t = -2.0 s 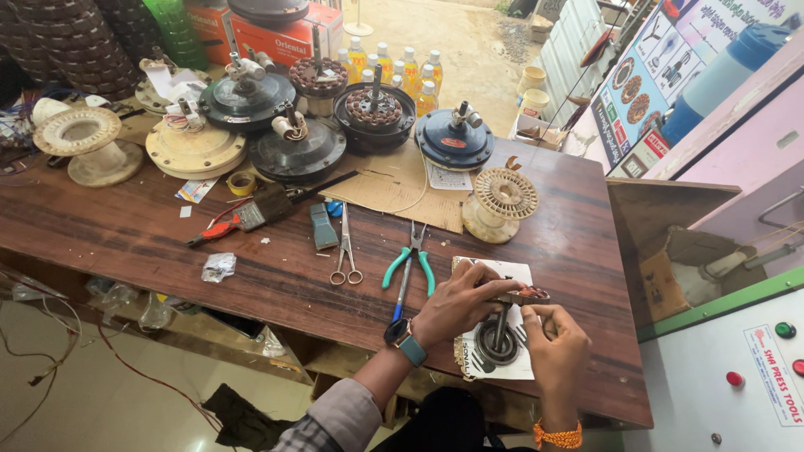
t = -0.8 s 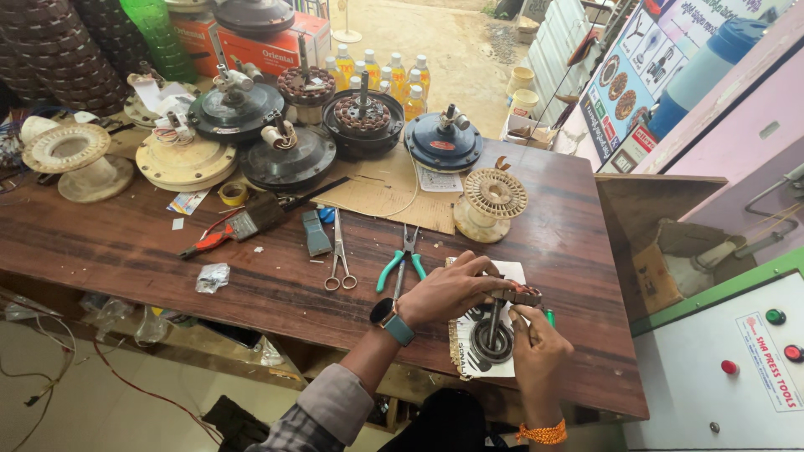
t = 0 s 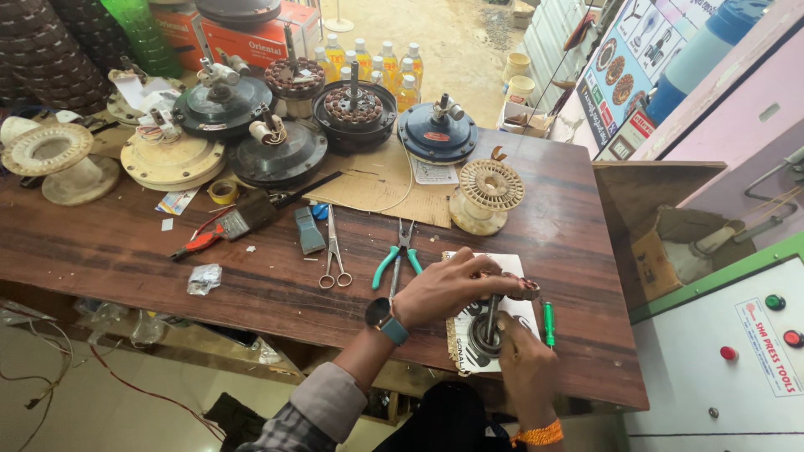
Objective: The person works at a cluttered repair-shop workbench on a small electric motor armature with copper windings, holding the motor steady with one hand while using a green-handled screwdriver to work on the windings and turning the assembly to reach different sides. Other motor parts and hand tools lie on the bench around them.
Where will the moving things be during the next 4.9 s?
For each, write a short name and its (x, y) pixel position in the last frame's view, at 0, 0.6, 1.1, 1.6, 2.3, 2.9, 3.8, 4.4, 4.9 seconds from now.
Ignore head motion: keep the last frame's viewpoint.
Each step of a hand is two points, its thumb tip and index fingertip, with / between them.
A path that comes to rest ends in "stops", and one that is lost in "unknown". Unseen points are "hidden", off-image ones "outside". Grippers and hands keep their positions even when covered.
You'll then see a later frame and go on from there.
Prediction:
left hand: (479, 293)/(520, 285) (486, 309)/(474, 302) (490, 301)/(482, 297) (493, 295)/(481, 293) (500, 296)/(486, 258) (501, 298)/(485, 255) (507, 302)/(515, 264) (495, 305)/(504, 278) (471, 301)/(505, 303)
right hand: (505, 329)/(502, 312) (509, 317)/(514, 310) (506, 268)/(510, 264) (503, 268)/(508, 264) (509, 267)/(514, 262) (502, 265)/(506, 263) (522, 250)/(529, 245) (524, 319)/(524, 316) (499, 338)/(499, 330)

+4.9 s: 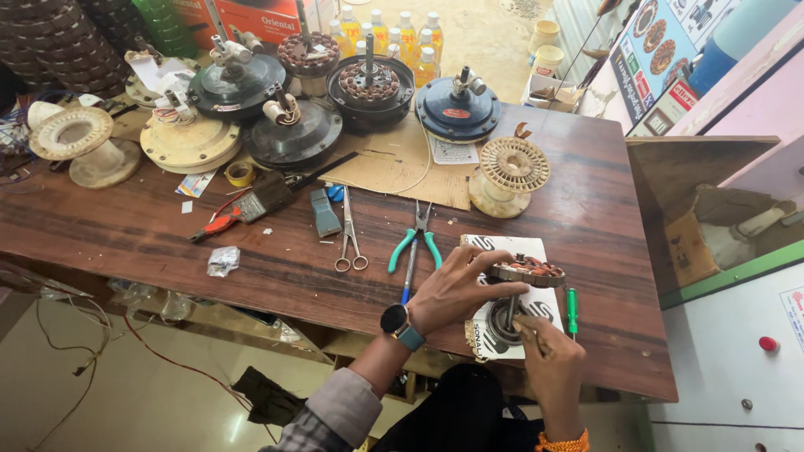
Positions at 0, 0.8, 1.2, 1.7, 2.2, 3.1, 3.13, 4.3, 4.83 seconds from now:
left hand: (490, 286)/(526, 289) (513, 304)/(523, 298) (515, 293)/(503, 291) (516, 280)/(506, 279) (519, 276)/(539, 261) (515, 283)/(531, 259) (515, 283)/(531, 259) (516, 301)/(516, 291) (515, 281)/(504, 279)
right hand: (519, 325)/(519, 316) (515, 330)/(518, 324) (540, 279)/(546, 271) (522, 246)/(526, 242) (572, 253)/(580, 248) (533, 294)/(537, 287) (534, 294)/(538, 286) (527, 322)/(530, 311) (531, 255)/(536, 249)

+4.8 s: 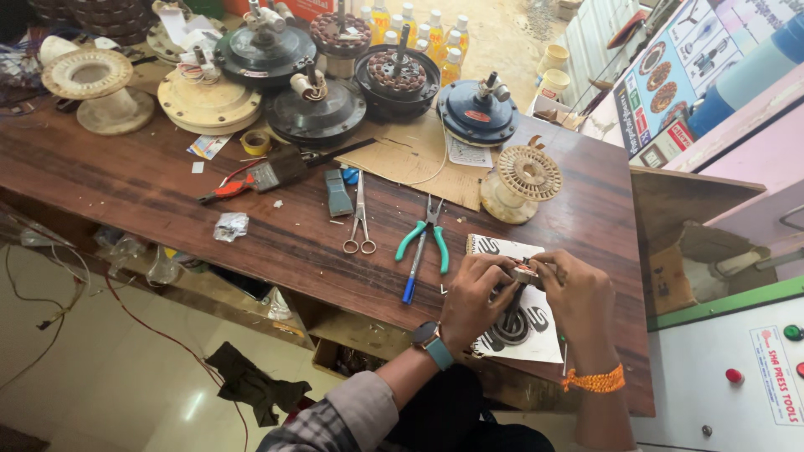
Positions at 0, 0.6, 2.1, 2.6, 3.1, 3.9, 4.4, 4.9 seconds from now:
left hand: (516, 285)/(507, 281) (521, 282)/(525, 260) (514, 294)/(506, 286) (517, 285)/(507, 283) (531, 287)/(536, 266) (519, 292)/(530, 272) (504, 304)/(526, 300) (512, 288)/(500, 282)
right hand: (535, 262)/(540, 257) (548, 254)/(553, 251) (540, 314)/(542, 308) (530, 257)/(532, 253) (572, 268)/(577, 263) (529, 309)/(533, 302) (515, 333)/(517, 325) (541, 273)/(546, 266)

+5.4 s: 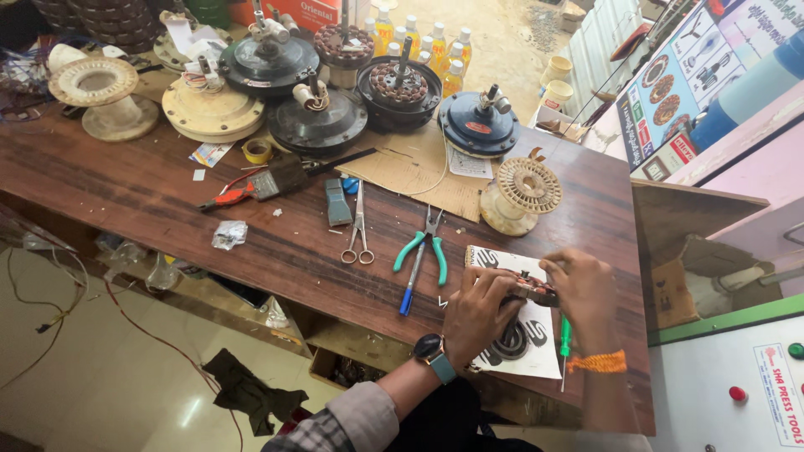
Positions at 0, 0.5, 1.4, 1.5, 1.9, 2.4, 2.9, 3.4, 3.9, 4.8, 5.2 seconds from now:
left hand: (524, 304)/(516, 285) (520, 306)/(531, 286) (512, 309)/(503, 300) (510, 305)/(499, 300) (516, 301)/(506, 295) (522, 299)/(523, 276) (518, 307)/(533, 283) (521, 303)/(550, 291) (501, 320)/(508, 313) (519, 290)/(512, 281) (525, 300)/(539, 280)
right hand: (542, 260)/(547, 256) (562, 319)/(562, 310) (539, 331)/(540, 324) (540, 307)/(544, 302) (525, 272)/(529, 267) (551, 265)/(557, 262) (554, 320)/(556, 314) (521, 325)/(525, 316) (505, 345)/(507, 337) (541, 259)/(545, 255) (583, 302)/(586, 297)

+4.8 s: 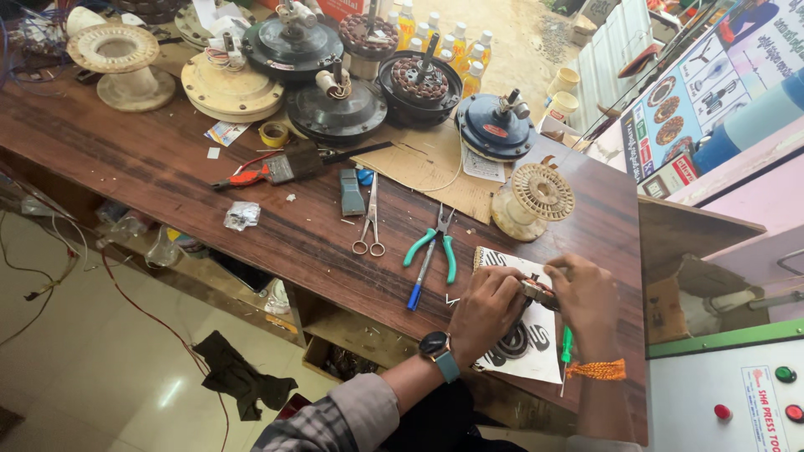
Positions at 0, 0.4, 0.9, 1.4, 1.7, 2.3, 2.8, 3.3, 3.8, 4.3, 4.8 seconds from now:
left hand: (525, 296)/(519, 286) (529, 305)/(545, 287) (522, 307)/(538, 291) (517, 322)/(520, 315) (518, 307)/(514, 295) (531, 298)/(521, 291) (532, 307)/(543, 289) (521, 313)/(548, 305) (520, 308)/(506, 300) (525, 298)/(514, 292) (531, 303)/(542, 289)
right hand: (547, 266)/(551, 263) (585, 312)/(588, 307) (530, 326)/(537, 320) (513, 351)/(516, 341) (539, 320)/(544, 314) (545, 269)/(550, 265) (576, 318)/(579, 310) (525, 334)/(527, 328) (547, 315)/(548, 307) (541, 272)/(542, 272) (605, 324)/(604, 319)

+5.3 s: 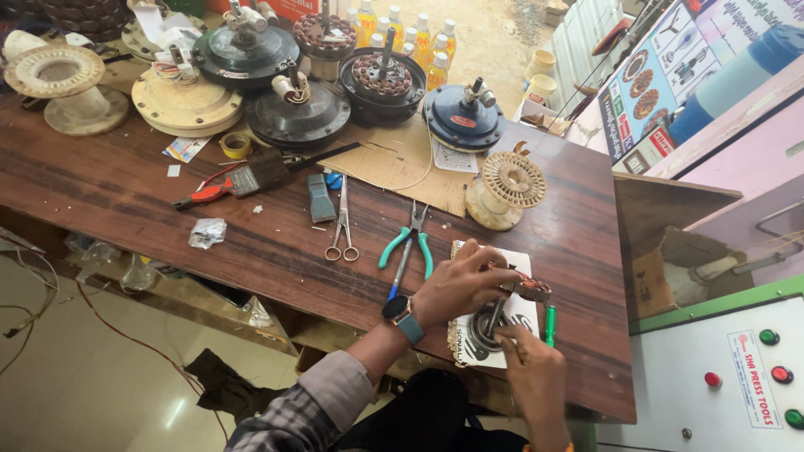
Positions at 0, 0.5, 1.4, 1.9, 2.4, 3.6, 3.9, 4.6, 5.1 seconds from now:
left hand: (506, 300)/(523, 278) (502, 304)/(483, 296) (521, 298)/(528, 275) (508, 298)/(522, 276) (503, 303)/(525, 295) (510, 294)/(515, 269) (512, 297)/(523, 275) (494, 314)/(510, 310) (499, 297)/(488, 292)
right hand: (498, 337)/(502, 331) (519, 331)/(522, 324) (570, 274)/(575, 270) (523, 322)/(525, 317) (498, 340)/(500, 335) (544, 253)/(550, 250) (583, 303)/(582, 301) (484, 356)/(485, 348) (529, 270)/(533, 264)

